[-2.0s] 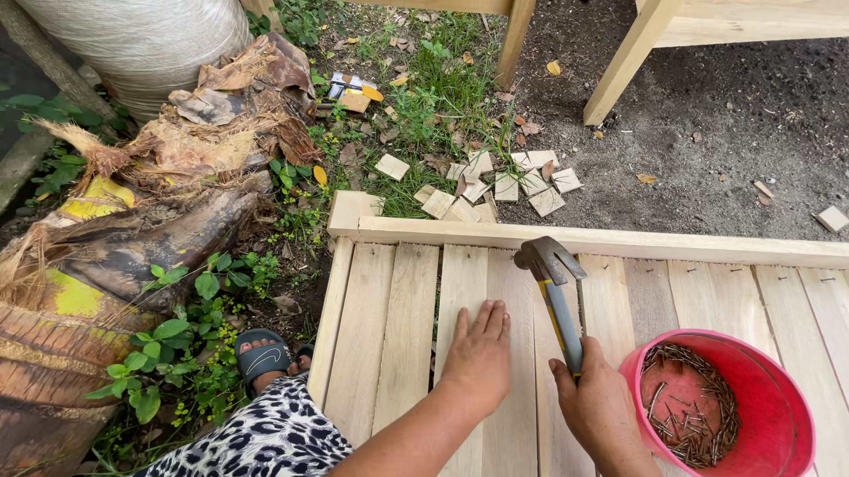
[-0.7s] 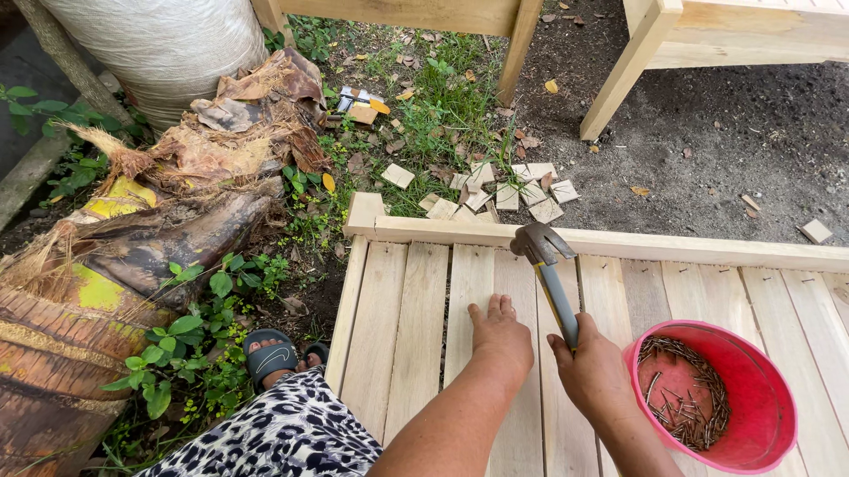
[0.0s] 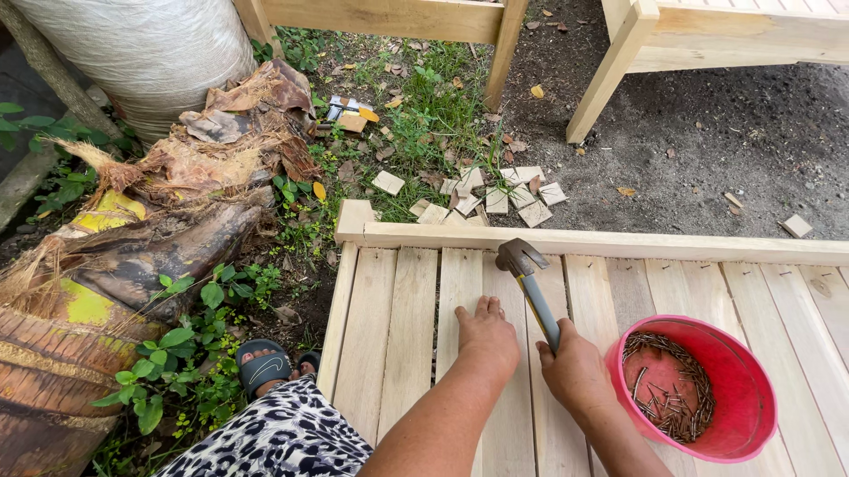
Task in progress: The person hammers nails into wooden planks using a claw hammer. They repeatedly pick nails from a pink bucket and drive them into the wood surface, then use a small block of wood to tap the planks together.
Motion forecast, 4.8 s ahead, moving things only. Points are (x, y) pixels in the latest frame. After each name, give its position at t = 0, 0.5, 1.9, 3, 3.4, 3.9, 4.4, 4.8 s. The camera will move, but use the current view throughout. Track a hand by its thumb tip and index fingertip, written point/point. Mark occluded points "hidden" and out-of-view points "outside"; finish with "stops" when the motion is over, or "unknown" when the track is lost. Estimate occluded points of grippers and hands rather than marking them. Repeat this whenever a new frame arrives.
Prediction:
claw hammer with yellow and grey handle: (553, 337) (617, 325) (589, 329) stops
pink bucket of nails: (692, 388) (692, 388) (392, 324) (400, 333) stops
left hand: (503, 342)/(504, 312) (550, 359)/(592, 323) (428, 304)/(429, 298) (418, 285)/(419, 278) (409, 283)/(421, 264) (405, 321)/(412, 296) (411, 318)/(407, 311) (415, 310)/(412, 306)
right hand: (539, 344)/(558, 338) (589, 321)/(605, 331) (566, 330)/(589, 332) stops

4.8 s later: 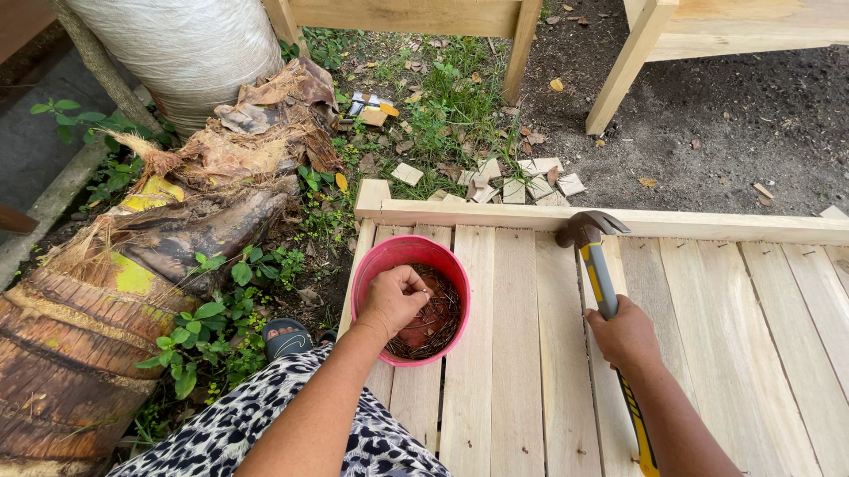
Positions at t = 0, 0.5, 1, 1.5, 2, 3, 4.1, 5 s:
claw hammer with yellow and grey handle: (609, 311) (609, 311) (605, 314) (605, 322) (603, 339) (610, 356) (622, 353) (624, 323)
small metal nail: (424, 293) (427, 293) (443, 256) (525, 252) (548, 254) (550, 249) (558, 239) (558, 239)
left hand: (430, 293)/(427, 288) (431, 287)/(437, 274) (447, 248)/(449, 243) (528, 254)/(528, 252) (550, 256)/(550, 254) (549, 259)/(549, 255) (550, 281)/(554, 261) (548, 343)/(553, 303)
right hand: (584, 312)/(605, 316) (584, 311)/(605, 315) (582, 313)/(600, 321) (579, 321)/(599, 330) (581, 336)/(602, 347) (588, 358)/(608, 369) (598, 353)/(619, 367) (597, 324)/(618, 334)

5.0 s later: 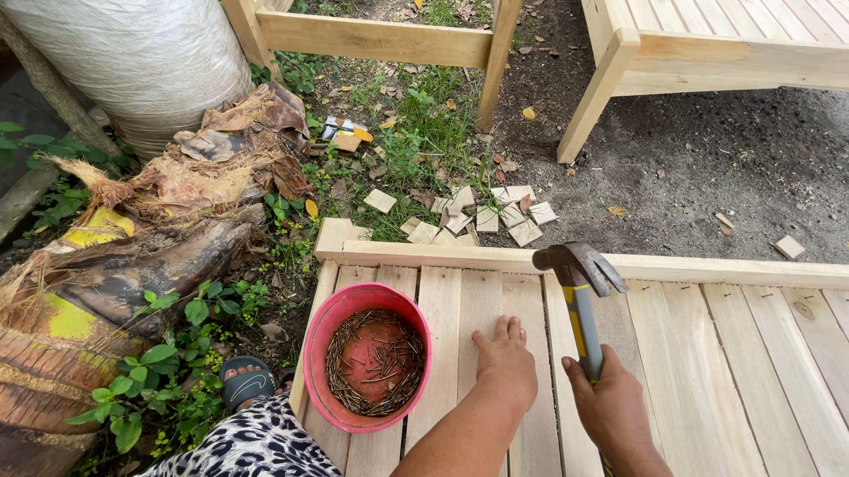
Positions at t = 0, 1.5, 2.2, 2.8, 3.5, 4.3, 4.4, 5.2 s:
claw hammer with yellow and grey handle: (592, 362) (590, 394) (581, 388) (563, 353) (598, 400) (594, 380) (597, 374) (559, 354)
left hand: (516, 385)/(522, 341) (520, 367)/(524, 322) (522, 378)/(524, 318) (523, 370)/(525, 318) (520, 367)/(526, 318) (517, 368)/(525, 320) (517, 371)/(524, 323) (504, 380)/(515, 337)
right hand: (566, 362)/(586, 373) (569, 396)/(592, 409) (557, 389)/(582, 399) (543, 353)/(565, 365) (572, 399)/(598, 410) (567, 375)/(587, 397) (568, 369)/(587, 386) (539, 350)/(560, 361)

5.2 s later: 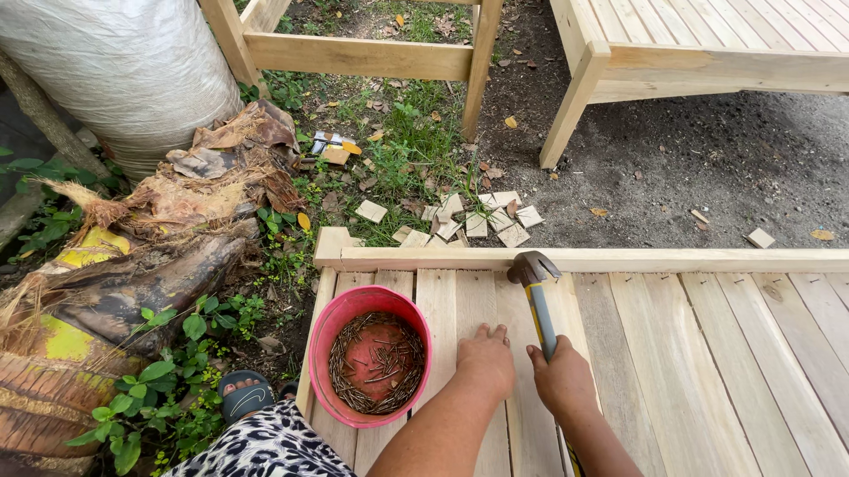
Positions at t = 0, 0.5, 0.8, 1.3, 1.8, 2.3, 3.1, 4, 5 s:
claw hammer with yellow and grey handle: (550, 350) (534, 372) (532, 369) (532, 380) (554, 400) (569, 432) (504, 454) outside outside
pink bucket of nails: (370, 356) (374, 340) (391, 331) (439, 344) (476, 343) (484, 373) (438, 361) outside outside
left hand: (500, 376)/(508, 335) (435, 358)/(404, 319) (417, 379)/(424, 366) (423, 406)/(455, 374) (459, 396)/(487, 403) (463, 441)/(476, 446) (396, 414)/(426, 425) outside outside
right hand: (531, 346)/(552, 357) (511, 350)/(531, 361) (510, 346)/(528, 358) (515, 363)/(532, 365) (536, 386)/(553, 393) (557, 428)/(568, 430) (486, 432)/(498, 453) outside outside

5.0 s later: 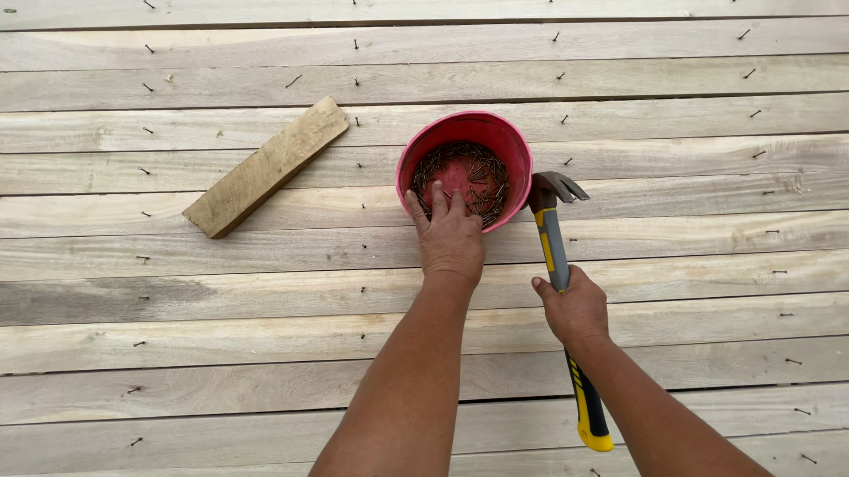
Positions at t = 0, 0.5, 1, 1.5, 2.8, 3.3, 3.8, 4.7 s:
claw hammer with yellow and grey handle: (568, 306) (522, 277) (522, 275) (532, 324) outside outside outside outside
pink bucket of nails: (464, 171) (448, 161) stops
wedge-shaped wooden block: (267, 167) (267, 167) (272, 154) (283, 187) outside outside outside outside
left hand: (473, 233)/(472, 230) (340, 220)/(315, 157) (280, 235)/(233, 199) (326, 238)/(298, 233) outside outside/(510, 471) outside outside
right hand: (535, 280)/(555, 285) (500, 257)/(521, 264) (501, 258)/(517, 268) (502, 299)/(520, 310) (628, 465)/(643, 463) outside outside outside/(642, 476)

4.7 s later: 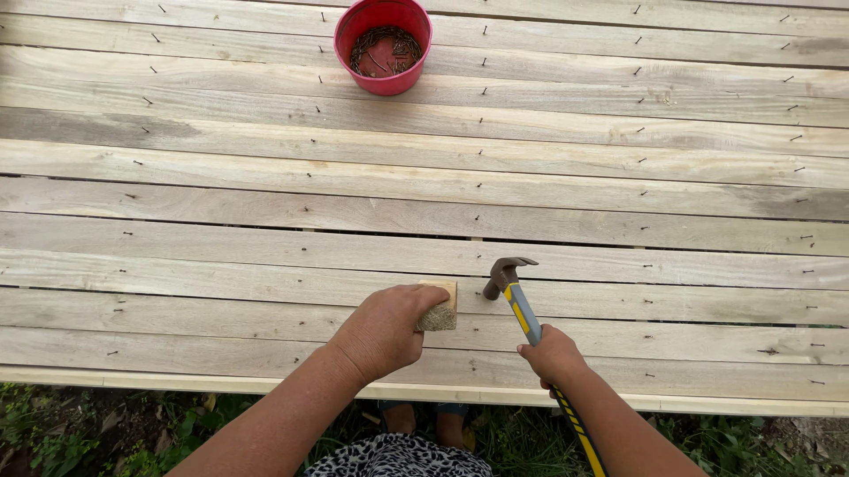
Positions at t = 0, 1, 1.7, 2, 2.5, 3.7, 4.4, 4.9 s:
claw hammer with yellow and grey handle: (543, 354) (545, 343) (545, 330) (548, 339) (546, 331) (537, 414) (520, 420) (513, 421)
wedge-shaped wooden block: (436, 305) (434, 267) (433, 322) (430, 344) (403, 365) (399, 361) (385, 379) (384, 372)
left hand: (410, 331)/(442, 297) (416, 290)/(443, 266) (405, 335)/(437, 306) (399, 371)/(435, 340) (369, 420)/(396, 374) (393, 379)/(392, 358) (375, 403)/(371, 379) (373, 393)/(369, 372)
right hand: (518, 347)/(535, 345) (532, 348)/(543, 345) (532, 337)/(543, 327) (532, 346)/(538, 328) (527, 339)/(534, 325) (539, 424)/(541, 411) (523, 431)/(524, 420) (516, 433)/(517, 422)

